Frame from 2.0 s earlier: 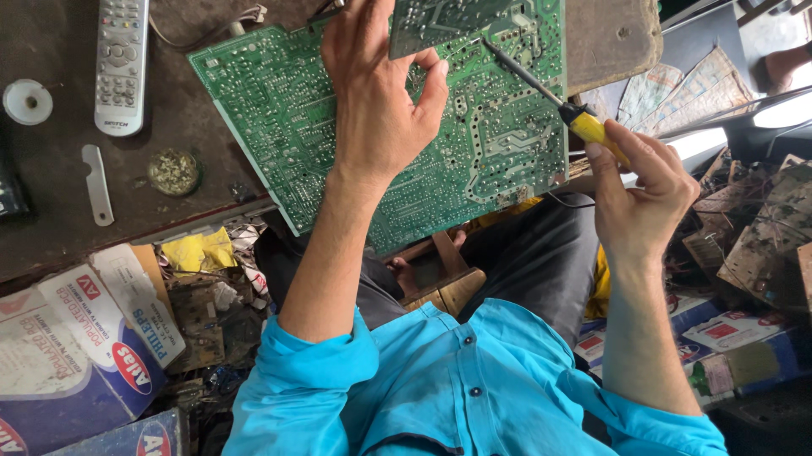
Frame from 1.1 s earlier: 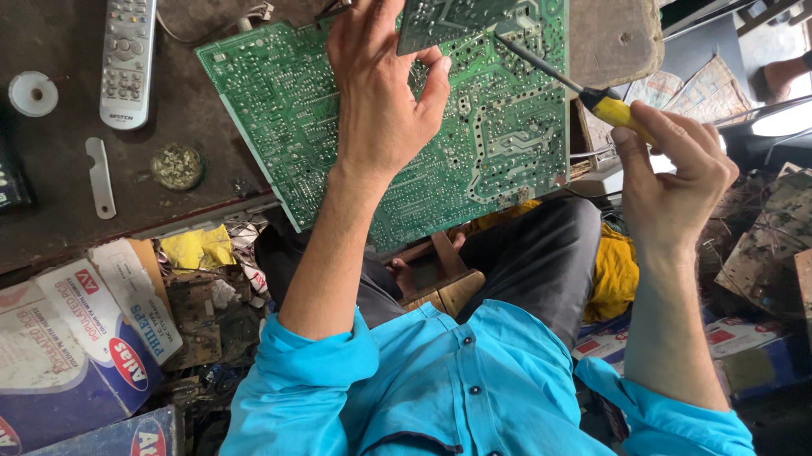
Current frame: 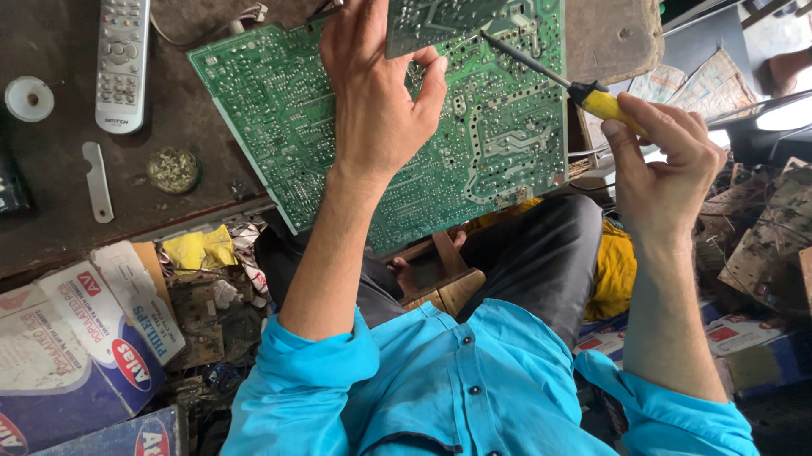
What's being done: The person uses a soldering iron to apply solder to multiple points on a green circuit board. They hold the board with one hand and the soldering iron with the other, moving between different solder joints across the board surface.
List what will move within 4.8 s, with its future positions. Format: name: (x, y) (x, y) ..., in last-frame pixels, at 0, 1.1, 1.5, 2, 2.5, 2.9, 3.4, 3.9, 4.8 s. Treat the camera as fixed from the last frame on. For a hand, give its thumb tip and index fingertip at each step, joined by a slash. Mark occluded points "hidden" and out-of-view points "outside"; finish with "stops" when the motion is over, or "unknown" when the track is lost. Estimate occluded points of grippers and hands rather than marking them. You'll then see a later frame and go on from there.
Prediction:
yellow-handled soldering iron: (590, 99) (591, 98) (654, 98) (613, 160) (573, 181) (530, 188) (523, 175) (519, 173) (513, 175)
thin piece of solder wire: (462, 49) (460, 48) (454, 52) (457, 73) (452, 64) stops
left hand: (440, 63)/(426, 67) (434, 59)/(421, 61) (433, 64)/(419, 65) (435, 83)/(419, 87) (431, 72)/(415, 75) (431, 77)/(416, 82) (428, 74)/(418, 79) (431, 75)/(419, 79) (434, 69)/(420, 72)
right hand: (610, 123)/(624, 97) (614, 126)/(624, 104) (656, 128)/(676, 110) (624, 186)/(645, 164) (583, 211)/(601, 188) (537, 220)/(550, 198) (530, 207)/(539, 187) (526, 205)/(536, 184) (517, 207)/(528, 189)

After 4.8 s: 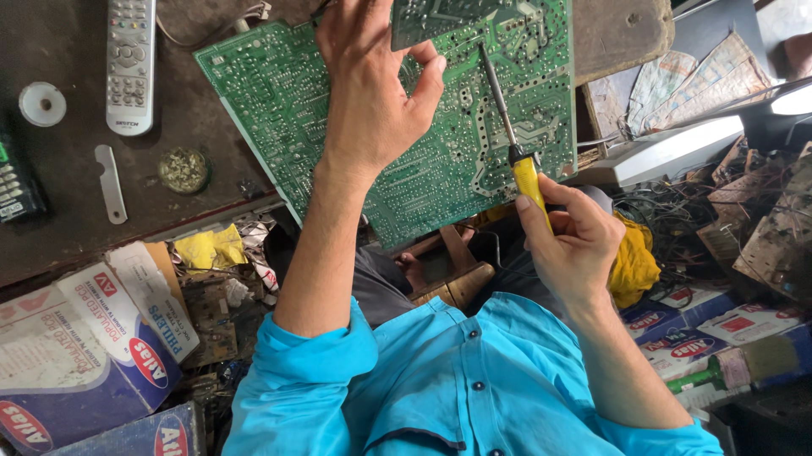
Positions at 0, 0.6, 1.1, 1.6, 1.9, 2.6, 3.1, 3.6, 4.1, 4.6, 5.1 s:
yellow-handled soldering iron: (521, 166) (526, 168) (525, 166) (506, 170) (549, 161) (577, 151) (558, 153) (554, 154) (558, 157) (610, 157) (643, 118)
large green circuit board: (405, 110) (405, 110) (406, 110) (407, 115) (409, 115) (408, 122) (410, 121) (412, 122) (413, 119) (405, 119) (416, 122)
thin piece of solder wire: (461, 52) (459, 51) (459, 51) (450, 55) (450, 53) (472, 56) (476, 54) (479, 54) (466, 47) (453, 56) (438, 66)
left hand: (440, 61)/(426, 65) (436, 60)/(424, 63) (437, 61)/(424, 62) (429, 64)/(422, 53) (432, 63)/(417, 64) (453, 69)/(437, 78) (459, 67)/(446, 74) (460, 69)/(447, 76) (446, 63)/(430, 71) (392, 59)/(383, 61) (421, 84)/(405, 93)
right hand: (526, 199)/(537, 180) (532, 201)/(540, 182) (530, 199)/(539, 181) (511, 204)/(520, 189) (549, 197)/(561, 181) (586, 181)/(602, 162) (569, 182)/(584, 162) (566, 187)/(577, 164) (568, 186)/(581, 169) (614, 184)/(631, 163) (663, 161)/(676, 128)

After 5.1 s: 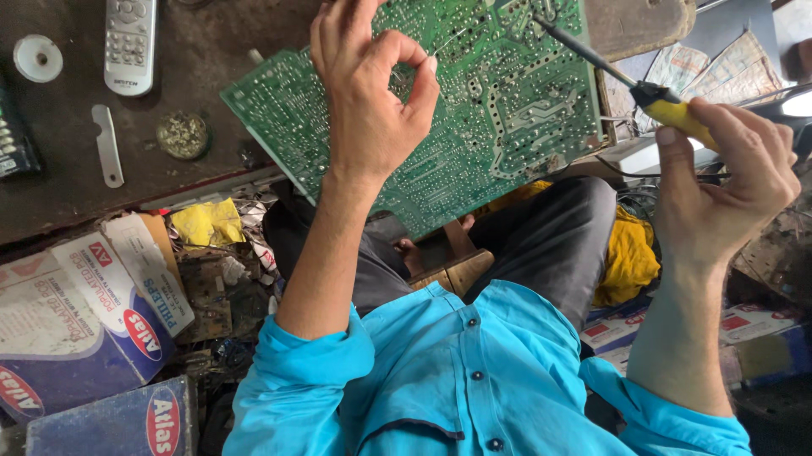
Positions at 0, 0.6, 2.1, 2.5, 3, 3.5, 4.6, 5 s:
yellow-handled soldering iron: (658, 104) (635, 110) (591, 93) (633, 92) (632, 97) (618, 81) stops
left hand: (432, 59)/(415, 67) (438, 65)/(421, 73) (441, 50)/(425, 58) (440, 49)/(422, 58) (442, 57)/(421, 66) stops
right hand: (675, 150)/(692, 115) (650, 145)/(671, 116) (600, 121)/(621, 97) (630, 121)/(657, 104) (650, 135)/(663, 103) (639, 118)/(649, 88) (636, 113)/(645, 86) (633, 118)/(639, 91)

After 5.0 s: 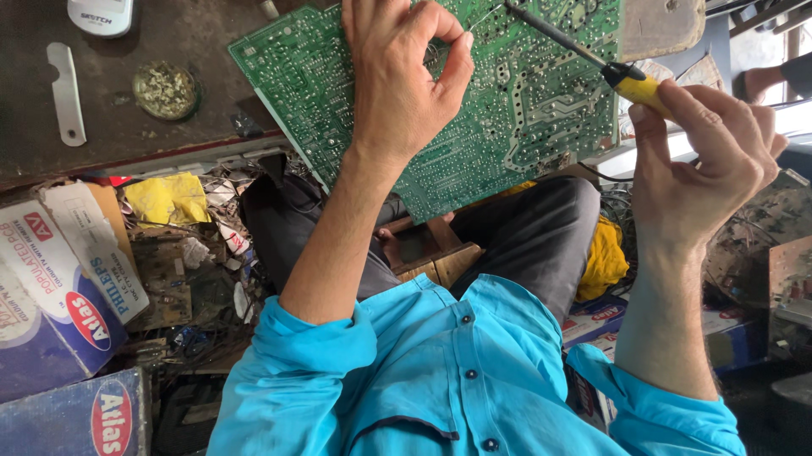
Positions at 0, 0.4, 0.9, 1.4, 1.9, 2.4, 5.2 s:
yellow-handled soldering iron: (629, 84) (629, 82) (633, 69) (691, 172) (651, 172) (649, 113) (631, 87)
large green circuit board: (436, 76) (436, 75) (435, 73) (452, 93) (463, 97) (441, 82) hidden
thin piece of solder wire: (486, 18) (485, 17) (478, 11) (472, 58) (465, 35) (476, 29) hidden
left hand: (471, 34)/(449, 44) (470, 33)/(449, 42) (462, 28)/(445, 32) (446, 66)/(434, 72) (438, 35)/(422, 37) (459, 35)/(444, 42) unknown
right hand: (644, 121)/(656, 94) (647, 126)/(657, 95) (674, 120)/(681, 91) (688, 193)/(706, 176) (648, 197)/(672, 181) (661, 159)/(682, 129) (653, 127)/(667, 100)

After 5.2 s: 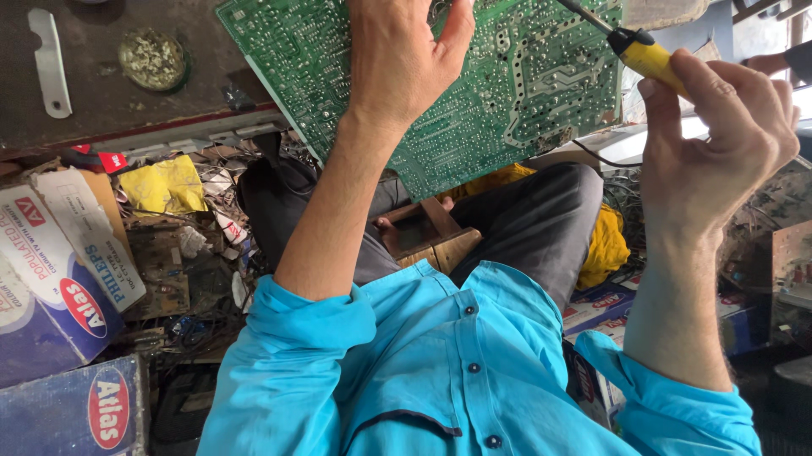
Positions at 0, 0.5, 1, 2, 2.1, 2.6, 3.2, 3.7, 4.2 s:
yellow-handled soldering iron: (637, 52) (652, 26) (676, 76) (617, 89) (615, 88) (615, 85) (667, 108) (620, 178) (632, 165)
thin piece of solder wire: hidden hidden hidden hidden hidden hidden hidden (534, 194) (554, 197)
right hand: (659, 94)/(675, 63) (697, 107)/(707, 68) (686, 117)/(714, 91) (626, 123)/(648, 102) (625, 120)/(647, 98) (623, 117)/(644, 94) (667, 140)/(693, 124) (565, 210)/(581, 194) (577, 185)/(594, 174)

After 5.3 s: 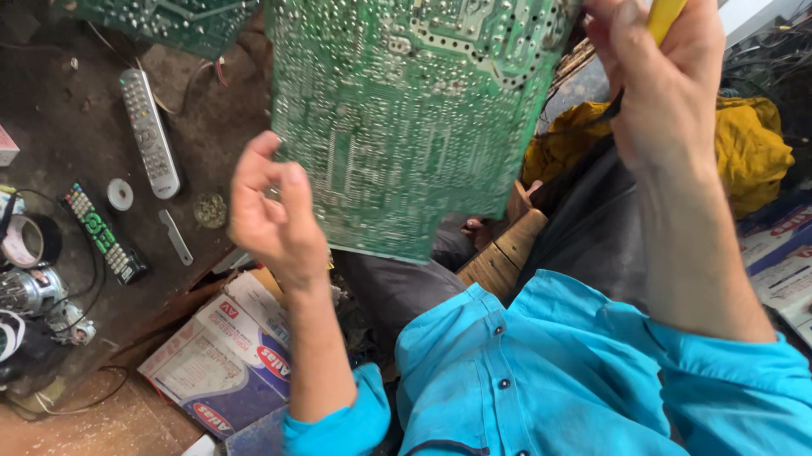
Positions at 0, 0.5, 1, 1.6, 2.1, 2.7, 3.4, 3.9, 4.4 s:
yellow-handled soldering iron: (665, 13) (661, 10) (658, 30) (653, 83) (593, 94) (584, 95) (594, 96) (581, 97) (672, 55)
large green circuit board: (406, 89) (443, 75) (455, 75) (459, 81) stops
left hand: (294, 170)/(289, 165) (379, 195)/(370, 198) (397, 157)/(390, 157) outside outside outside unknown
right hand: (623, 9)/outside outside (626, 21)/(622, 15) (645, 113)/(680, 85) (600, 121)/(620, 95) (594, 124)/(608, 99) (598, 124)/(614, 102) (589, 127)/(603, 105) (669, 95)/(693, 63)

